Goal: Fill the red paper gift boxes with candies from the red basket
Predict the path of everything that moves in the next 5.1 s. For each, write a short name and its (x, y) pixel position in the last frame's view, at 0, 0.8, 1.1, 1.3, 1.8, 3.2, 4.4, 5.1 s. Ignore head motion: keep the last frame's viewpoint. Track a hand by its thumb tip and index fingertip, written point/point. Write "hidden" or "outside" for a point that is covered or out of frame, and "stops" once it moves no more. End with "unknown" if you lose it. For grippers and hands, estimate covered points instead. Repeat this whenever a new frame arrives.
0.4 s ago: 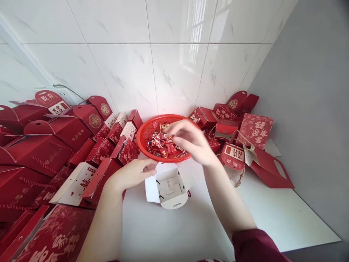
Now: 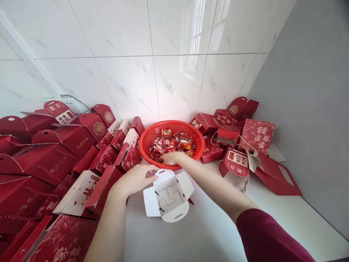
red candy packet with gold label: (152, 173) (163, 172) (168, 171) (172, 170) (171, 175) (167, 173) hidden hidden
red candy packet with gold label: hidden (172, 155) (167, 155) (169, 158) (171, 158) (176, 161) (174, 189) (174, 204)
left hand: (158, 178)/(161, 175) (169, 162)/(171, 159) (170, 164)/(173, 157) (172, 167)/(172, 168) (166, 162)/(171, 169) (167, 162)/(163, 173) (151, 157)/(149, 158) (157, 163)/(149, 153)
right hand: (161, 166)/(161, 164) (182, 152)/(183, 148) (172, 166)/(171, 161) (171, 163)/(171, 162) (182, 161)/(172, 166) (166, 174)/(166, 178) (175, 178)/(174, 182) (157, 155)/(155, 156)

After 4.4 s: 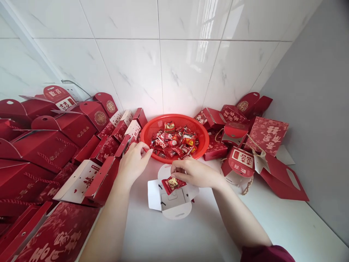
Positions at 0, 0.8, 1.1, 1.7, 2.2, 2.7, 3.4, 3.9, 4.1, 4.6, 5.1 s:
red candy packet with gold label: (173, 183) (173, 198) stops
small dark red and silver candy: hidden hidden hidden hidden hidden hidden (181, 147) (182, 141) (180, 154) (170, 150) (190, 143)
left hand: (152, 151)/(150, 152) (158, 157)/(150, 146) (157, 158)/(151, 149) (158, 157)/(151, 150) (158, 158)/(152, 150) (158, 157)/(151, 150) (158, 156)/(152, 148) (160, 156)/(153, 146) (155, 144)/(158, 146) (166, 155)/(168, 160) (164, 161)/(162, 150)
right hand: (176, 174)/(175, 178) (158, 148)/(156, 149) (157, 150)/(156, 147) (159, 145)/(158, 142) (155, 160)/(157, 161) (161, 158)/(156, 155) (184, 149)/(182, 149) (193, 145)/(187, 139) (191, 146)/(184, 145) (191, 149)/(182, 152) (188, 147)/(187, 142)

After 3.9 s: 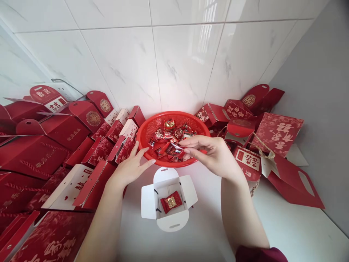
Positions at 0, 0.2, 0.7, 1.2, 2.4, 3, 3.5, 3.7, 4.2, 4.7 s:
small dark red and silver candy: (177, 146) (172, 164) (162, 158) (188, 145) hidden hidden hidden hidden hidden hidden
red and white patterned candy: hidden hidden hidden hidden hidden hidden (163, 130) (166, 155) (161, 206) (161, 206)
left hand: (155, 159)/(149, 148) (148, 150)/(152, 150) (157, 164)/(161, 168) (159, 166)/(158, 153) (157, 164)/(157, 156) stops
right hand: (189, 152)/(182, 145) (186, 154)/(176, 154) (186, 157)/(175, 162) (186, 150)/(185, 144) unknown

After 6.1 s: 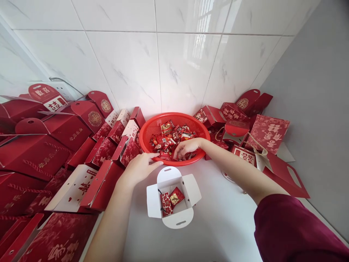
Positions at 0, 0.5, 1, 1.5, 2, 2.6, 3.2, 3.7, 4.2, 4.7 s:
red and gold wrapped candy: hidden hidden hidden hidden (182, 136) (178, 135) (179, 138) (170, 131) hidden hidden
right hand: (180, 158)/(174, 160) (184, 132)/(183, 129) (182, 137)/(183, 136) (185, 148)/(186, 146) (183, 140)/(181, 137) (182, 133)/(181, 130) (182, 133)/(185, 134) (186, 126)/(184, 126) (176, 135)/(177, 137) (186, 146)/(187, 144)

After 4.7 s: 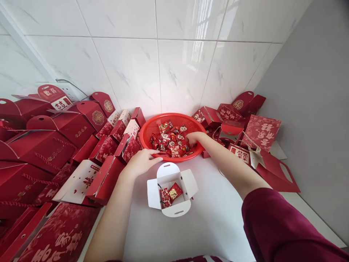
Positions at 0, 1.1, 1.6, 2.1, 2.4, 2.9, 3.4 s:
red gift box with white interior and gold emblem: (172, 190) (172, 190) (172, 190) (174, 192) (175, 194) (174, 195) (173, 202)
small red and white candy: (187, 142) (172, 189) (175, 196) hidden hidden hidden hidden
left hand: (163, 159)/(160, 152) (164, 158)/(162, 152) (152, 162)/(155, 155) (170, 188)/(168, 175) (167, 188)/(171, 183) (169, 189)/(173, 185) (175, 217)/(175, 193)
right hand: (185, 145)/(186, 143) (180, 161)/(175, 156) (208, 177)/(202, 167) (188, 223)/(185, 181) (186, 194)/(186, 174) (181, 199)/(177, 184) (188, 199)/(179, 186)

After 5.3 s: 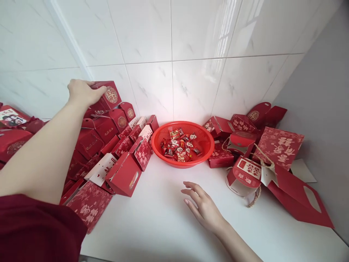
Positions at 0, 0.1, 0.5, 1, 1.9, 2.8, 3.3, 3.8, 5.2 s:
red gift box with white interior and gold emblem: (104, 97) (105, 99) (110, 105) stops
red double-happiness box with rope handle: (245, 175) (245, 175) (245, 175) (245, 175) (245, 175) (231, 185) (190, 188) (180, 187) (225, 172)
red floral gift box with gold lettering: (279, 148) (279, 148) (279, 148) (279, 148) (279, 148) (279, 148) (279, 148) (279, 148) (274, 156)
right hand: (188, 200)/(182, 193) (189, 199)/(183, 192) (188, 196)/(183, 191) (188, 194)/(182, 191) (218, 176)/(216, 169) (240, 185)/(234, 172) (197, 192)/(193, 169) (195, 187)/(192, 177) (252, 156)/(253, 159)

